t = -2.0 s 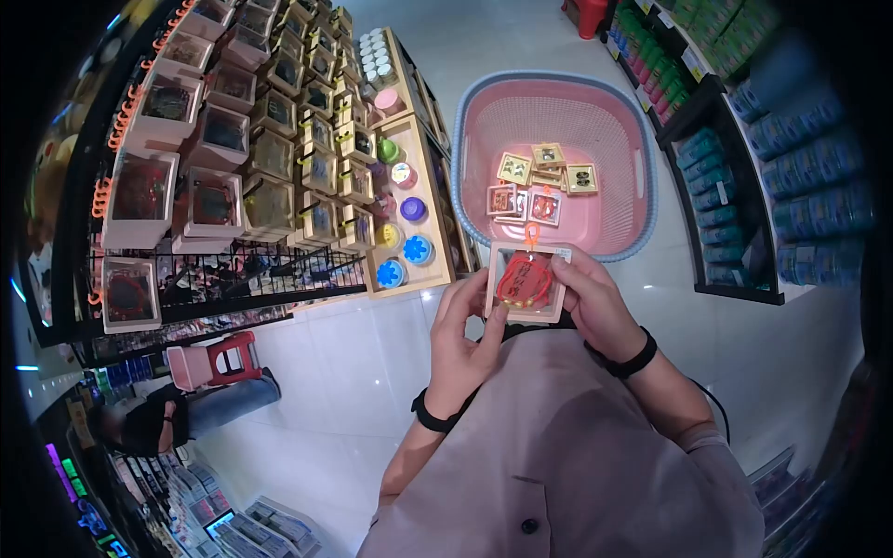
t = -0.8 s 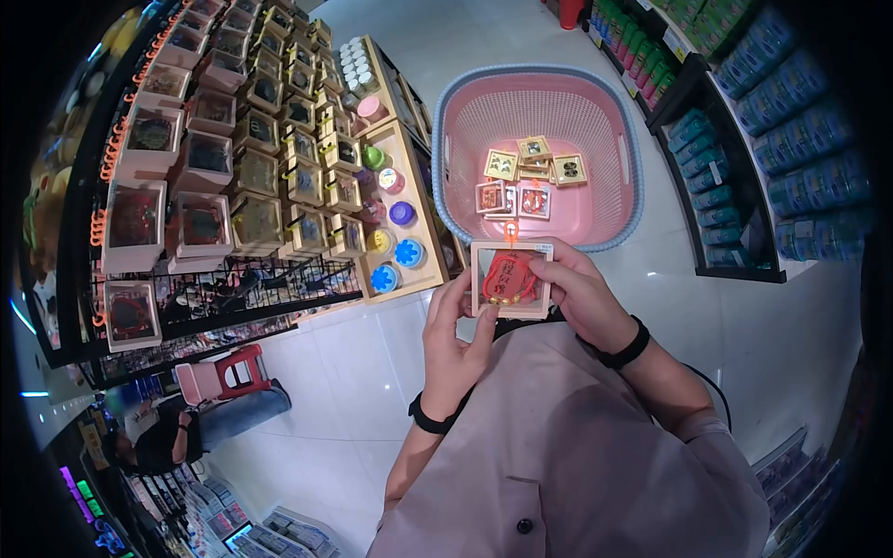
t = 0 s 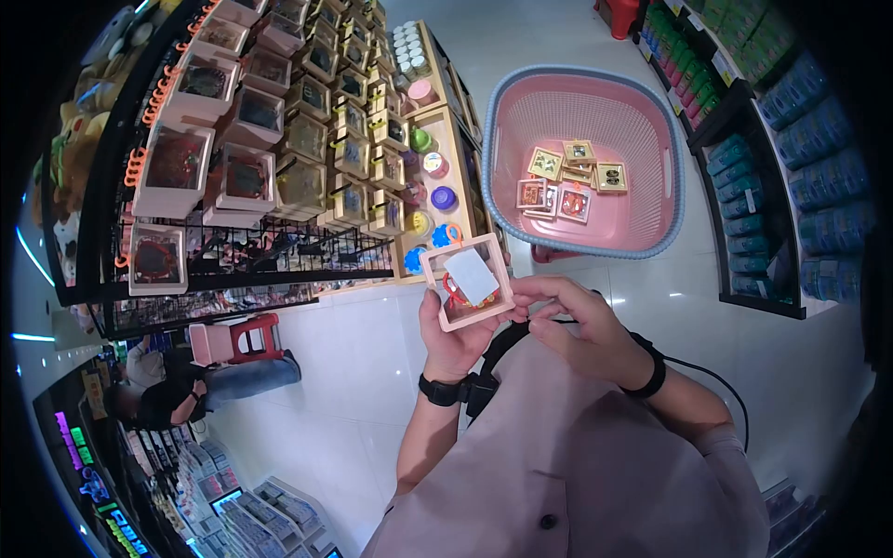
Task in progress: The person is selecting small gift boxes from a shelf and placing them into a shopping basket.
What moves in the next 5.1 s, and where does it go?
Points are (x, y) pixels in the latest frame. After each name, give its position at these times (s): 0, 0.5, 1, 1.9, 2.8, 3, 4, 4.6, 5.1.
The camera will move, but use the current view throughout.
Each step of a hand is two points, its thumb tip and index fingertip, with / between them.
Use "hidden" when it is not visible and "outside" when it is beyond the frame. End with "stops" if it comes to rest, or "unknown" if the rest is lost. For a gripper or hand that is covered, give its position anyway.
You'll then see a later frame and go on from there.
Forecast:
pink gift box with red card and gold-bead bracelet: (469, 282) (455, 283) (485, 271) (172, 226) (158, 249) stops
left hand: (418, 288)/(489, 255) (447, 298)/(472, 254) (463, 297)/(463, 263) (174, 278)/(174, 263) (159, 288)/(168, 279) (162, 287)/(170, 281) (382, 333)/(371, 331) (414, 376)/(405, 374) (417, 366)/(409, 365)
right hand: (534, 327)/(520, 285) (513, 335)/(504, 296) (525, 300)/(514, 269) (518, 308)/(507, 293) unknown

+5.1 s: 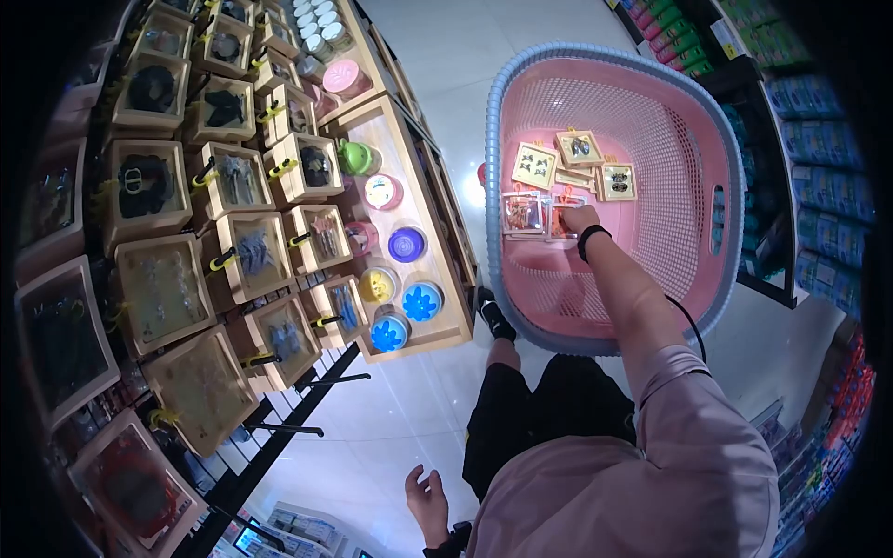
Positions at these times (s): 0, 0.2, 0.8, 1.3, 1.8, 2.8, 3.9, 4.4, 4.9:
pink gift box with orange card and red cord bracelet: (565, 218) (565, 219) (579, 218) (646, 381) outside outside (617, 545) (612, 554) outside
left hand: (434, 474)/(420, 469) (436, 474)/(422, 469) (448, 467)/(431, 459) (515, 477)/(481, 454) outside/(529, 517) (609, 551)/outside (586, 550)/(573, 523) outside/(571, 537) outside
right hand: (563, 215)/(571, 217) (564, 213)/(585, 214) (586, 209)/(591, 215) (684, 353)/(657, 322) outside/(591, 556) (636, 542)/(612, 530) (671, 510)/(641, 497) (666, 517)/(637, 507) (637, 528)/(610, 514)

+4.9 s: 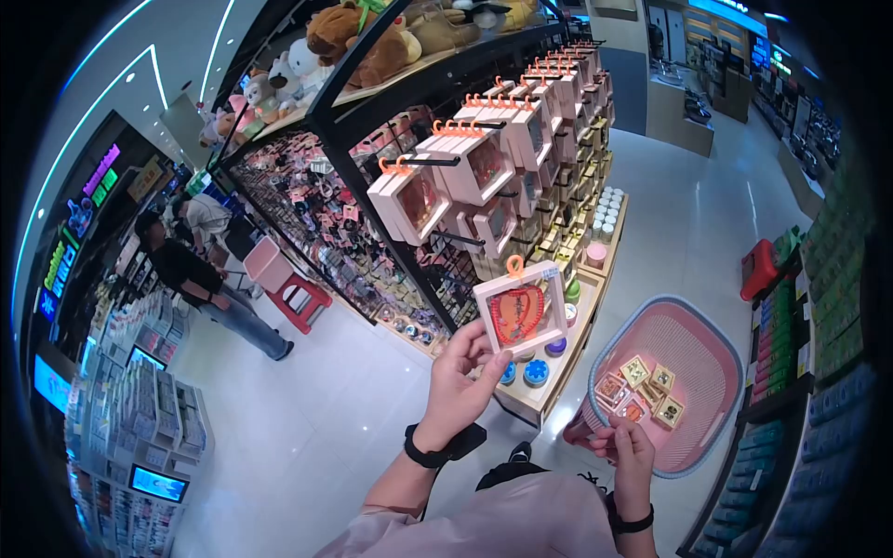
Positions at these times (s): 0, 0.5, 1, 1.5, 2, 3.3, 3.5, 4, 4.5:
pink gift box with orange card and red cord bracelet: (520, 311) (474, 209) (445, 213) (433, 207) stops
pink gift box with orange calligraphy card and red bracelet: (632, 412) (632, 412) (632, 412) (632, 412) (632, 412) (655, 387) (661, 372) (629, 402) (576, 386)
left hand: (506, 357)/(494, 321) (469, 252)/(454, 231) (448, 250)/(434, 242) (434, 251)/(416, 240) (480, 419)/(473, 413) (510, 423)/(502, 417) (559, 408)/(553, 393) (630, 432)/(625, 369) (550, 369)/(600, 374)
right hand: (623, 428)/(610, 421) (612, 433)/(603, 426) (616, 430)/(607, 424) (622, 422)/(614, 417) (670, 387)/(670, 394) (659, 388)/(655, 394) (672, 377)/(666, 372) (628, 417)/(627, 402) (605, 443)/(616, 420)

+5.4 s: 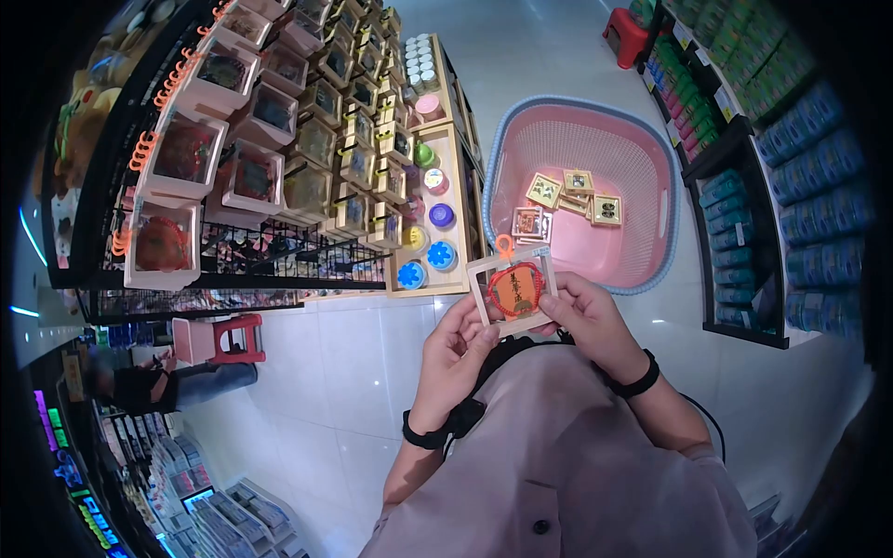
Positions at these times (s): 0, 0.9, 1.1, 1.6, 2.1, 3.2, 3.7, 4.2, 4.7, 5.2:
pink gift box with orange calligraphy card and red bracelet: (515, 292) (224, 257) (183, 229) (174, 234) (173, 238) stops
left hand: (492, 325)/(484, 290) (243, 328)/(223, 300) (203, 297)/(190, 276) (196, 285)/(194, 280) (200, 286)/(191, 284) unknown
right hand: (546, 300)/(532, 287) (535, 313)/(520, 310) (532, 321)/(519, 316) (544, 318)/(530, 314) (538, 315)/(526, 308) (507, 309)/(505, 299) unknown

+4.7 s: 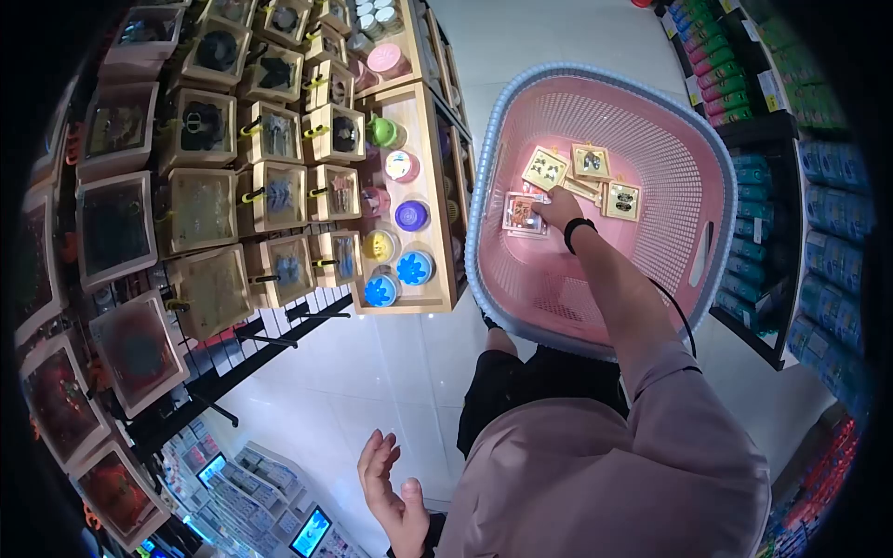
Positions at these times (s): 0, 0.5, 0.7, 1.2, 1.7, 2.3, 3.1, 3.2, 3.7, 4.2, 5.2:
pink gift box with bold black lettering on orange card: (525, 212) (526, 209) (527, 215) (541, 208) (489, 392) (370, 467) (374, 506) (374, 493) (253, 505) (204, 490) (181, 435)
left hand: (412, 477)/(388, 444) (417, 460)/(401, 435) (413, 462)/(400, 438) (411, 465)/(396, 438) (448, 419)/(445, 371) (380, 479)/(356, 359) (376, 503)/(347, 414) (382, 485)/(366, 427) (299, 519)/(283, 497) (248, 500)/(239, 482) (206, 437)/(199, 427)
right hand: (535, 205)/(550, 197) (536, 206)/(548, 211) (535, 211)/(546, 216) (558, 212)/(562, 214) (525, 382)/(534, 350) (399, 485)/(370, 474) (414, 517)/(404, 502) (426, 517)/(416, 485) (413, 495)/(400, 472) (435, 489)/(424, 469) (448, 479)/(439, 460)

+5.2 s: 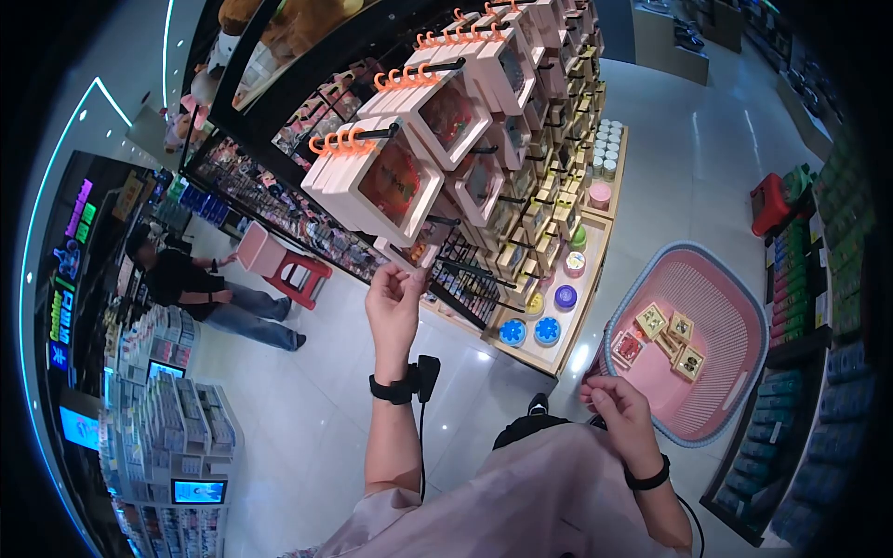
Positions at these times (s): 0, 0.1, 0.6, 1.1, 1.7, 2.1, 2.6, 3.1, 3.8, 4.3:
pink gift box with red card and red bracelet: (627, 347) (627, 347) (627, 347) (627, 347) (627, 347) (643, 333) (646, 323) (631, 350) (568, 342) (572, 350)
left hand: (418, 271)/(409, 265) (422, 275)/(411, 266) (430, 306)/(413, 292) (488, 396)/(473, 375) (481, 437)/(465, 419) (515, 401)/(502, 383) (609, 356)/(596, 306) (626, 374)/(608, 308) (533, 305)/(598, 326) (533, 310)/(598, 330)
right hand: (596, 393)/(589, 385) (597, 393)/(590, 382) (659, 354)/(654, 350) (661, 366)/(665, 367) (631, 359)/(630, 365) (645, 345)/(647, 352) (654, 339)/(656, 330) (632, 375)/(643, 360) (557, 407)/(565, 386) (569, 406)/(576, 392)

